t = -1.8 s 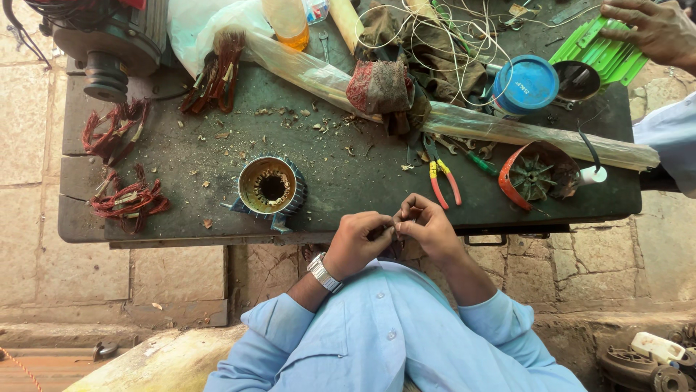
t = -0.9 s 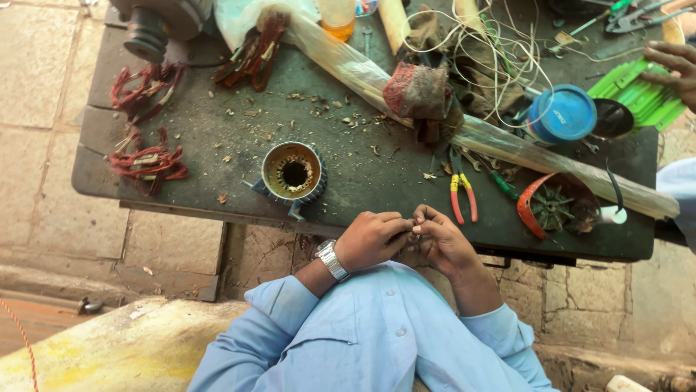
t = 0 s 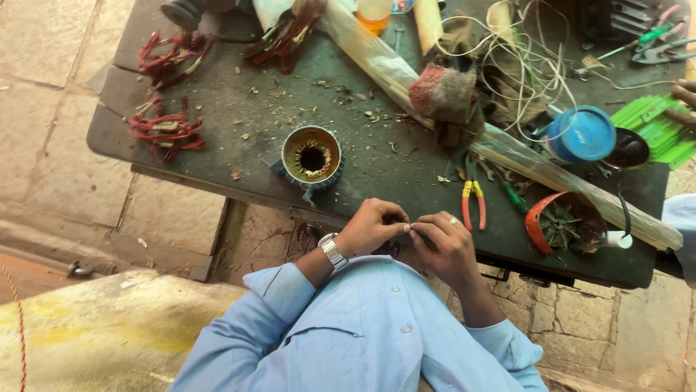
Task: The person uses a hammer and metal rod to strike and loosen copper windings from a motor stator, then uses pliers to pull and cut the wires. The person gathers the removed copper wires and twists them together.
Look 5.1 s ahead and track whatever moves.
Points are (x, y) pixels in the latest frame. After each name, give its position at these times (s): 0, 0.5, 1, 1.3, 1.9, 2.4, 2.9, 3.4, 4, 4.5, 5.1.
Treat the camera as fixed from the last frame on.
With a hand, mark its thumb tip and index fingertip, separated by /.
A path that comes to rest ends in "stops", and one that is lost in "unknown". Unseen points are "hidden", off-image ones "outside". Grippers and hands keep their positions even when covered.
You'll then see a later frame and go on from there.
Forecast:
right hand: (415, 233)/(417, 227) (415, 235)/(414, 235) (419, 232)/(419, 222) (412, 231)/(417, 225) (414, 237)/(415, 225) (410, 235)/(415, 229) (409, 234)/(405, 235) (410, 234)/(416, 228) (411, 235)/(416, 223) (410, 240)/(410, 240) (423, 240)/(428, 233)

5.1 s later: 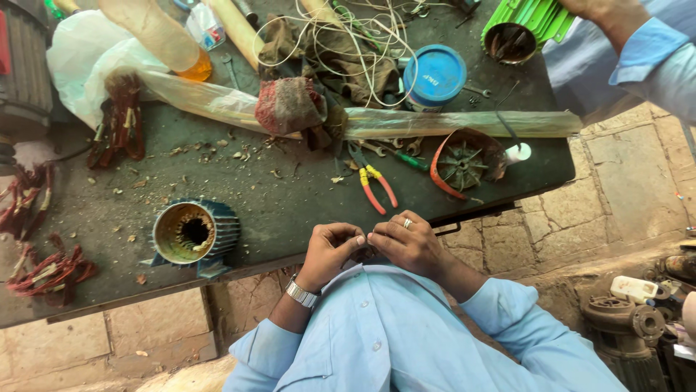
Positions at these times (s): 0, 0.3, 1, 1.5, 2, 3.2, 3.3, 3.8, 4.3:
thin copper wire: (367, 238) (369, 237) (375, 241) (354, 238) (312, 247) (269, 257) (274, 260) (310, 278) (304, 295)
left hand: (361, 239)/(363, 239) (363, 238)/(363, 236) (370, 242)/(371, 240) (351, 239)/(355, 235) (305, 258)/(303, 252) (226, 286)/(226, 283) (218, 292)/(218, 288) (303, 286)/(300, 282) (299, 294)/(304, 291)
right hand: (373, 243)/(372, 235) (372, 238)/(372, 238) (378, 241)/(380, 242) (359, 243)/(358, 236) (323, 244)/(323, 245) (280, 244)/(286, 245) (286, 250)/(291, 249) (311, 270)/(313, 268) (303, 296)/(300, 297)

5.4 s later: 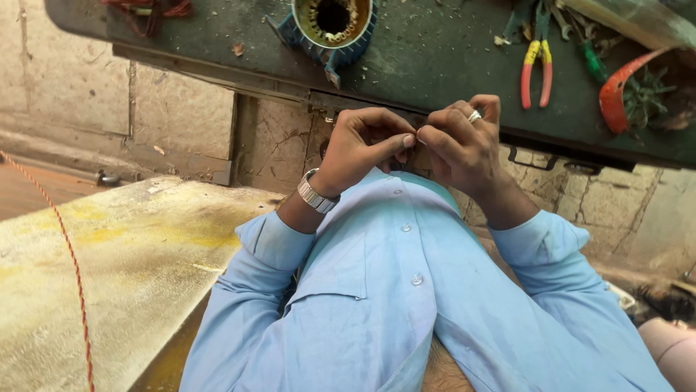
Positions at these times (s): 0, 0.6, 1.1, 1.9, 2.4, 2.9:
thin copper wire: (418, 138) (413, 140) (435, 123) (447, 85) (516, 48) (609, 58)
left hand: (410, 138)/(413, 132) (397, 139)/(403, 126) (402, 108)/(399, 106) (440, 115)/(427, 105) (519, 56)/(516, 54) (618, 63)/(620, 65)
right hand: (417, 130)/(422, 135) (418, 136)/(415, 136) (450, 119)/(457, 120) (463, 70)/(465, 66) (514, 45)/(523, 36) (607, 61)/(606, 52)

